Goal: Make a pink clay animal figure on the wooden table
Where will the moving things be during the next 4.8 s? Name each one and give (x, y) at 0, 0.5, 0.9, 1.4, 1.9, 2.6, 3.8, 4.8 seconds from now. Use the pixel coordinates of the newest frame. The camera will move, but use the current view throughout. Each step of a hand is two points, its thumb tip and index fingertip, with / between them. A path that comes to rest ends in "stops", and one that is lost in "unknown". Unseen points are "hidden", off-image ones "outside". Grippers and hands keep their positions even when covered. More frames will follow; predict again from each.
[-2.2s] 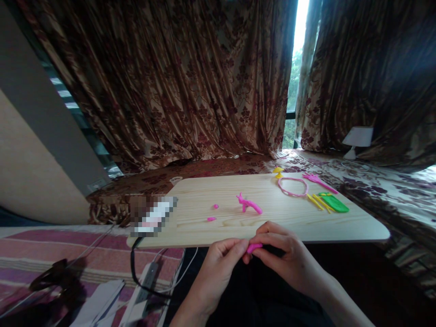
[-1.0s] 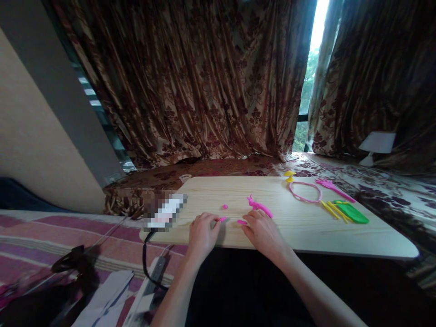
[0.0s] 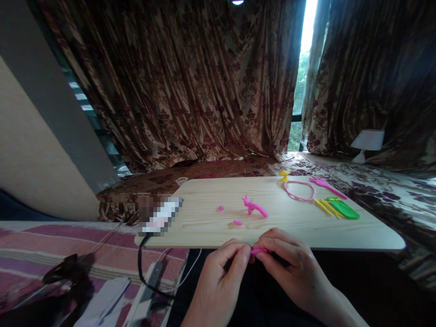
left hand: (249, 250)/(259, 258) (247, 245)/(251, 269) (249, 246)/(254, 268) (251, 249)/(255, 267) (250, 248)/(256, 269) (252, 249)/(255, 269) (255, 252)/(261, 262) (254, 255)/(261, 259)
right hand: (259, 253)/(254, 258) (258, 256)/(247, 252) (257, 262)/(250, 260) (259, 261)/(249, 247) (261, 255)/(254, 264) (262, 260)/(252, 255) (264, 257)/(257, 257) (263, 255)/(253, 257)

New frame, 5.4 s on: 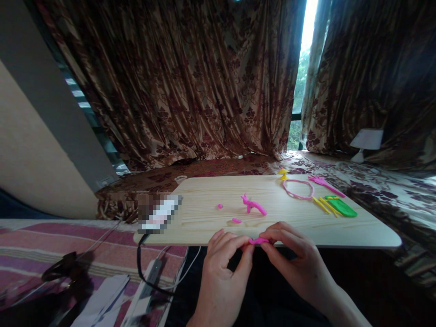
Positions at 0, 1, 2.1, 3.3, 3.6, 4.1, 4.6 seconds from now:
left hand: (249, 247)/(254, 244) (253, 251)/(256, 245) (250, 250)/(256, 248) (250, 247)/(252, 244) (252, 252)/(260, 244) (257, 255)/(261, 254) (257, 252)/(261, 253)
right hand: (267, 245)/(260, 243) (266, 250)/(257, 245) (265, 248)/(260, 244) (268, 247)/(263, 244) (264, 251)/(259, 252) (266, 256)/(255, 251) (267, 255)/(255, 245)

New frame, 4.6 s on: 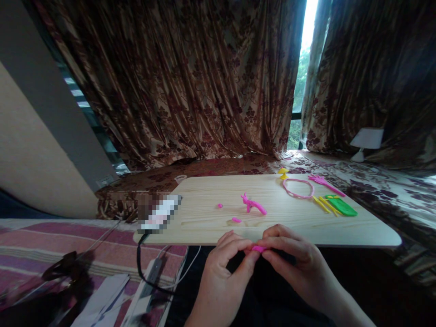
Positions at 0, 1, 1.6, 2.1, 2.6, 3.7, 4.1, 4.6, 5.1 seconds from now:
small elongated pink clay piece: (236, 220) (236, 220) (236, 220) (236, 220) (236, 220) (236, 220) (237, 219) (248, 233) (255, 247)
small elongated pink clay piece: (258, 249) (263, 254) (261, 252) (260, 250) (262, 251) (225, 224) (218, 223) stops
left hand: (257, 252)/(261, 253) (246, 247)/(253, 265) (252, 246)/(259, 263) (252, 245)/(259, 270) (251, 245)/(256, 272) (229, 227)/(231, 227) (218, 226)/(221, 221) (222, 230)/(225, 223) (248, 245)/(255, 257)
right hand: (267, 255)/(255, 245) (259, 258)/(249, 259) (258, 262)/(250, 259) (260, 258)/(252, 257) (260, 256)/(256, 262) (260, 236)/(252, 223) (235, 218)/(237, 214) (252, 233)/(249, 232) (260, 252)/(252, 252)

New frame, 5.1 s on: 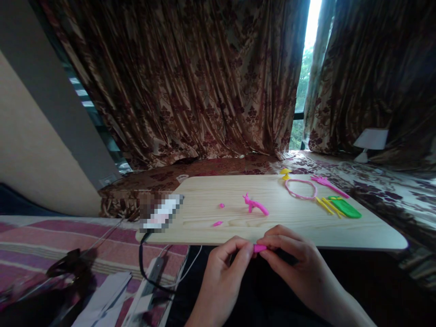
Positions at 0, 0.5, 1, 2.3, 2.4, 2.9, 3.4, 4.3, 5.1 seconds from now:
small elongated pink clay piece: (260, 248) (264, 253) (265, 253) (266, 255) (266, 256) (269, 257) (269, 259) (267, 253) (268, 255)
left hand: (251, 246)/(258, 259) (255, 247)/(263, 266) (257, 250)/(265, 264) (258, 250)/(263, 267) (256, 250)/(262, 267) (258, 249)/(264, 267) (246, 249)/(257, 262) (255, 247)/(261, 273) (259, 250)/(265, 268)
right hand: (264, 254)/(256, 253) (263, 258)/(253, 253) (265, 257)/(254, 255) (268, 261)/(259, 256) (267, 261)/(258, 259) (264, 263)/(253, 252) (263, 261)/(258, 265) (269, 258)/(261, 262) (267, 261)/(254, 253)

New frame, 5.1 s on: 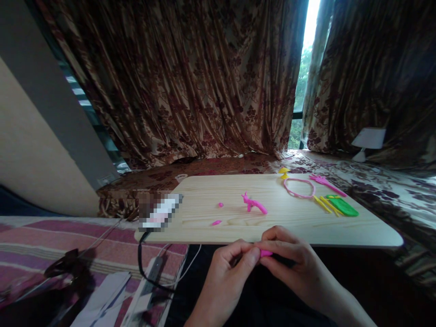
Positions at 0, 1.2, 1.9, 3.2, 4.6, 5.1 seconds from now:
small elongated pink clay piece: (265, 253) (255, 239) (258, 244) (255, 245) (260, 246) (236, 218)
left hand: (256, 248)/(263, 266) (250, 241)/(255, 240) (257, 246)/(265, 255) (249, 241)/(257, 239) (259, 253)/(263, 248) (236, 219)/(239, 218)
right hand: (265, 259)/(252, 251) (266, 249)/(253, 230) (268, 250)/(250, 237) (261, 250)/(256, 251) (264, 249)/(258, 246) (268, 211)/(266, 200)

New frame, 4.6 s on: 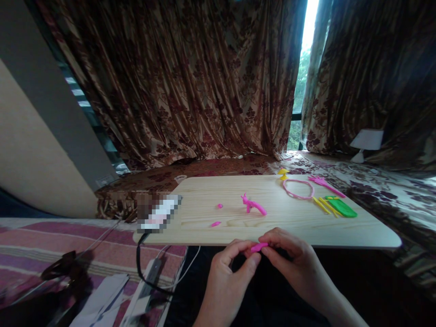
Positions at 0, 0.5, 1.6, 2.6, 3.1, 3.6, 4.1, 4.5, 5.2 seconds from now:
small elongated pink clay piece: (259, 247) (235, 219) (251, 233) (257, 240) (259, 244) (262, 245) (260, 244) (262, 241) (255, 231)
left hand: (258, 255)/(262, 249) (236, 221)/(238, 219) (247, 237)/(251, 229) (246, 247)/(251, 243) (249, 250)/(256, 241) (252, 251)/(260, 247) (251, 250)/(257, 246) (253, 249)/(259, 242) (251, 233)/(261, 229)
right hand: (263, 251)/(257, 247) (267, 212)/(265, 201) (256, 236)/(249, 234) (268, 240)/(263, 242) (268, 243)/(262, 248) (266, 253)/(259, 248) (266, 252)/(260, 238) (269, 247)/(262, 241) (262, 237)/(249, 218)

